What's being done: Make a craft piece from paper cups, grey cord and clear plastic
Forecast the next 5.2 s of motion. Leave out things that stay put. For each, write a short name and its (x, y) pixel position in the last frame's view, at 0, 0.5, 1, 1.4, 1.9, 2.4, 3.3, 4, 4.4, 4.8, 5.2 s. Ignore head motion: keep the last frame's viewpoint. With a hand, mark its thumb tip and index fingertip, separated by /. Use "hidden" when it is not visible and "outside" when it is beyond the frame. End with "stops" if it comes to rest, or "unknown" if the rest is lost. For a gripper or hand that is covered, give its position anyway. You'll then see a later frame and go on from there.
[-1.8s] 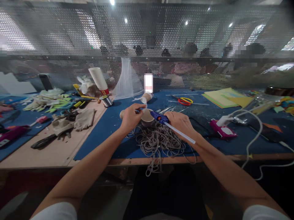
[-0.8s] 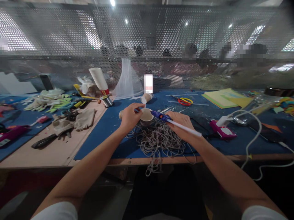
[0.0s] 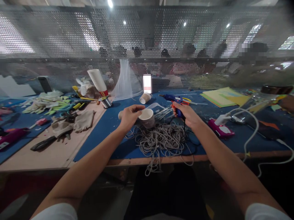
blue hot glue gun: (175, 100) (179, 107) (175, 112) stops
clear plastic strip: (153, 106) (158, 105) (161, 107) (154, 109) (154, 113) (154, 109) (153, 100) (155, 100) (152, 101) (152, 101) (148, 99)
left hand: (143, 111)/(145, 107) (145, 112)/(146, 107) (146, 112)/(148, 107) (145, 112)/(148, 108) (147, 114)/(150, 112) (145, 112)/(147, 110) (144, 108)/(146, 107) (145, 108)/(146, 107) (145, 107)/(144, 109) stops
right hand: (172, 102)/(172, 107) (176, 108)/(181, 113) (173, 97)/(170, 98) (158, 107)/(156, 107) (158, 113)/(157, 114) (160, 110)/(159, 110) (151, 125)/(149, 108) (151, 127)/(148, 110) stops

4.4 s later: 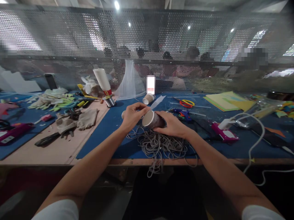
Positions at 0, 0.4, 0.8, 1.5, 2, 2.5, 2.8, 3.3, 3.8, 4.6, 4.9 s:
clear plastic strip: (157, 102) (157, 102) (153, 100) (156, 99) (160, 100) (162, 101) (164, 100) (165, 99) (166, 97) (164, 104) (164, 103)
left hand: (150, 108)/(148, 109) (150, 109)/(148, 111) (148, 108)/(147, 109) (149, 110)/(150, 107) (149, 111)/(151, 109) (150, 112)/(151, 110) (149, 113)/(151, 110) (150, 115)/(150, 112) (150, 114)/(150, 113) (151, 111)/(151, 111) (152, 111)/(150, 111)

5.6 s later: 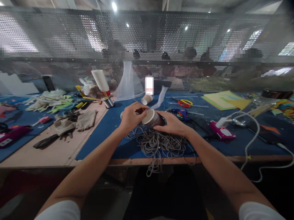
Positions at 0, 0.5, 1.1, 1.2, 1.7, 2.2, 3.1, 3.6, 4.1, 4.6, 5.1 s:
cord-wrapped paper cup: (152, 119) (152, 120) (152, 120) (152, 120) (152, 120) (152, 120) (152, 119) (152, 120) (152, 118) (152, 118) (155, 111)
clear plastic strip: (161, 98) (158, 105) (160, 100) (164, 101) (161, 102) (164, 102) (162, 104) (161, 95) (163, 96) (162, 101) (162, 97)
left hand: (147, 110)/(149, 109) (149, 112)/(148, 111) (147, 113)/(147, 112) (148, 113)/(148, 112) (148, 113)/(148, 112) (147, 114)/(148, 113) (148, 112)/(149, 110) (149, 114)/(149, 114) (150, 112)/(149, 112) (148, 114)/(149, 111) (147, 109)/(150, 102)
right hand: (154, 128)/(151, 112) (154, 129)/(151, 112) (154, 128)/(150, 112) (154, 128)/(150, 112) (154, 129)/(151, 113) (154, 129)/(151, 113) (154, 128)/(151, 112) (154, 128)/(151, 113) (154, 127)/(151, 111) (154, 127)/(151, 110) (155, 120)/(158, 104)

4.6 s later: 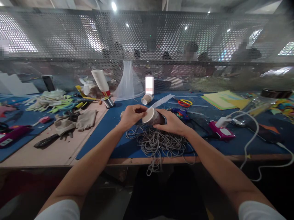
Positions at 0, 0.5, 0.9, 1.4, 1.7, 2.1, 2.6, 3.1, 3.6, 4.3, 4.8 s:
cord-wrapped paper cup: (152, 118) (155, 110) (156, 109) (149, 108) (155, 113) (157, 115) (155, 115) stops
clear plastic strip: (162, 101) (162, 97) (169, 95) (165, 101) (168, 107) (169, 109) (168, 109) (169, 109) (170, 111) (189, 97) (190, 98)
left hand: (148, 114)/(149, 111) (147, 108)/(150, 102) (156, 116)/(152, 102) (151, 112)/(148, 99) (154, 119)/(155, 106) (154, 122)/(157, 107) (151, 120)/(156, 107) (152, 120)/(156, 107) (151, 118)/(155, 107) (151, 118)/(156, 108) (151, 117)/(156, 111)
right hand: (154, 126)/(151, 110) (154, 120)/(158, 104) (154, 119)/(160, 103) (164, 111)/(163, 108) (166, 107)/(164, 103) (166, 106)/(164, 107) (164, 108)/(164, 107) (166, 106)/(166, 107) (164, 112)/(165, 112) (164, 115)/(162, 116) (164, 115)/(161, 117)

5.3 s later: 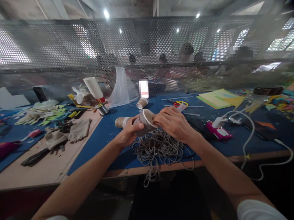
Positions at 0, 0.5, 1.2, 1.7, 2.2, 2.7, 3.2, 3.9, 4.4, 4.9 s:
cord-wrapped paper cup: (147, 121) (147, 120) (149, 124) (147, 122) (146, 121) (141, 117) (141, 116) (144, 118) stops
blue hot glue gun: hidden hidden hidden hidden (176, 114) (174, 114) (192, 98) (175, 108) (171, 116) (169, 118)
clear plastic strip: (181, 108) (164, 117) (164, 117) (165, 118) (170, 118) (165, 109) (166, 109) (162, 115) hidden hidden
left hand: (145, 124)/(150, 118) (143, 127)/(149, 118) (144, 130)/(151, 118) (143, 129)/(149, 117) (144, 124)/(148, 115) (140, 117)/(142, 107) (140, 117)/(143, 108) (142, 122)/(147, 112) (144, 122)/(146, 111) (145, 125)/(147, 111)
right hand: (157, 122)/(154, 124) (158, 120)/(157, 117) (163, 112)/(163, 110) (163, 119)/(163, 115) (183, 105)/(181, 103) (178, 115)/(184, 119) (192, 100)/(191, 102) (173, 116)/(175, 117) (169, 123)/(171, 119) (168, 123)/(171, 119)

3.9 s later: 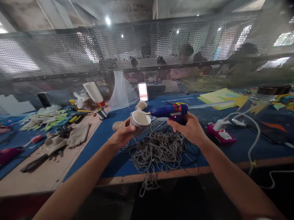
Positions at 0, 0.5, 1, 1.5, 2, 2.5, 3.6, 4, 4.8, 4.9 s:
blue hot glue gun: (171, 112) (168, 120) (166, 121) (165, 122) stops
left hand: (136, 127)/(142, 117) (138, 128)/(141, 115) (140, 131)/(142, 115) (141, 132)/(143, 116) stops
right hand: (167, 121)/(171, 122) (165, 127)/(167, 123) (164, 128)/(167, 123) (164, 128)/(167, 124) (164, 127)/(168, 124) (166, 127)/(169, 126) (165, 128)/(170, 127) (166, 128)/(170, 128) stops

